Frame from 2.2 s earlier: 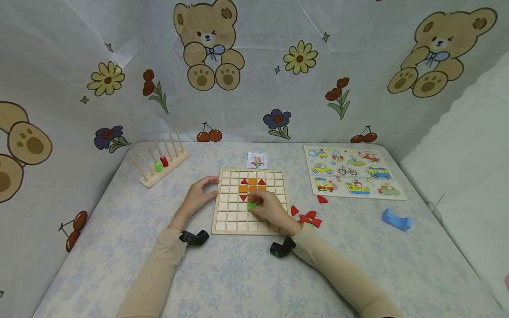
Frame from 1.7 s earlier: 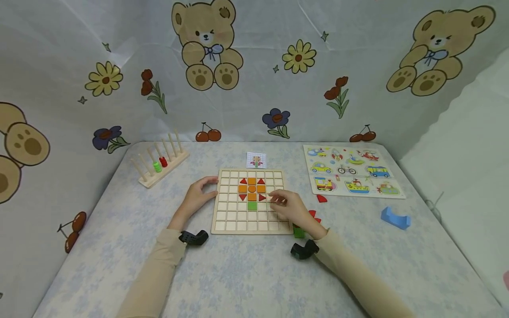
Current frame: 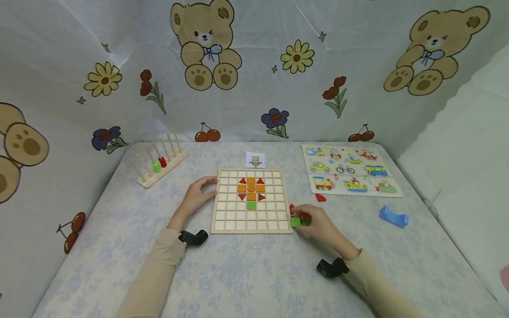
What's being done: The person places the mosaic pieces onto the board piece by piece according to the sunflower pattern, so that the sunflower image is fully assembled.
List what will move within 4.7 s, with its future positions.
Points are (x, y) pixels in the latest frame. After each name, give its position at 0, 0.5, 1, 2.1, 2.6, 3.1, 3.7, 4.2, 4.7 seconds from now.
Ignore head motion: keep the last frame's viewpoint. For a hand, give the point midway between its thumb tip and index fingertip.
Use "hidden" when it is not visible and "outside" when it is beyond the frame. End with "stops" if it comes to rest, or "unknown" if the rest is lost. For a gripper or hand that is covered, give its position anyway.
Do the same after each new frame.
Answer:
green square tile: (295, 222) (256, 214) (252, 215) stops
green square tile: hidden (307, 226) (307, 226) (305, 221) (261, 223) (252, 224) stops
right hand: (296, 220) (258, 212) (255, 214) (306, 222) (262, 222) (253, 224) (253, 224) (290, 203) (296, 205)

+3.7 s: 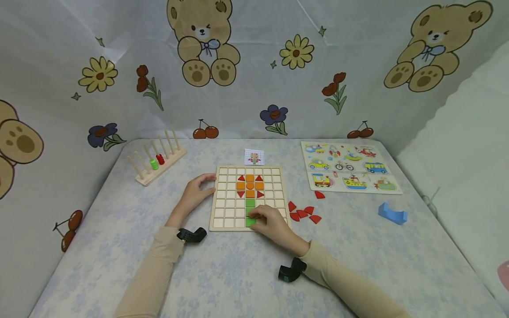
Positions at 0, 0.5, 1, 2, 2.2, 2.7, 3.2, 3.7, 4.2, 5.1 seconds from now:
red quarter-circle tile: (292, 207) (293, 206) (293, 204) (260, 203) stops
red quarter-circle tile: (319, 194) (319, 194) (319, 194) (319, 194) (319, 194) (319, 194) (318, 195) (303, 195) (270, 202) (270, 203)
right hand: (252, 222) (289, 200) (295, 202) (261, 202) (262, 200) (312, 191) (319, 194) (303, 195) (269, 201) (303, 213)

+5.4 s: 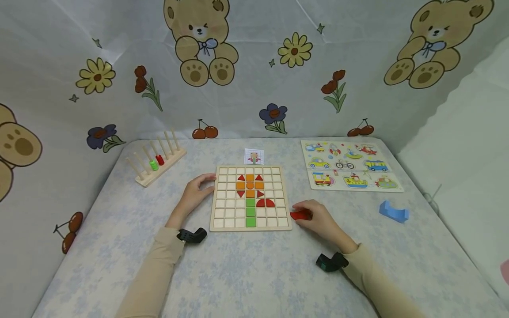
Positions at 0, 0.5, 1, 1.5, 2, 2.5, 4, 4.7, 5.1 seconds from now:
red quarter-circle tile: (295, 216) (296, 213) (295, 212) (294, 212) (297, 211) (294, 207) (260, 212) stops
red quarter-circle tile: hidden hidden hidden hidden hidden hidden (310, 208) (308, 205) (265, 200)
right hand: (297, 215) (299, 212) (299, 210) (295, 212) (298, 210) (294, 206) (303, 204) (311, 204) (267, 199)

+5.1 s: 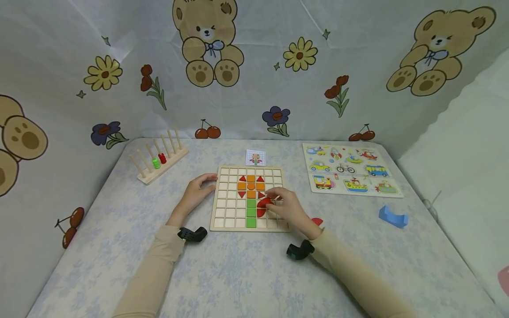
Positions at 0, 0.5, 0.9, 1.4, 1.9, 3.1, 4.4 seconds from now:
red quarter-circle tile: (266, 201) (232, 204) stops
red quarter-circle tile: (306, 218) (306, 218) (306, 218) (306, 218) (306, 218) (277, 199) (239, 203)
right hand: (269, 200) (233, 200) (234, 202) (284, 208) (308, 216) (275, 197) (267, 205)

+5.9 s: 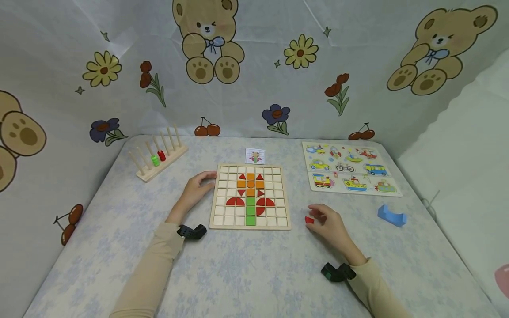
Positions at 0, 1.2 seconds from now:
red quarter-circle tile: (309, 220) (241, 208)
right hand: (310, 217) (238, 207)

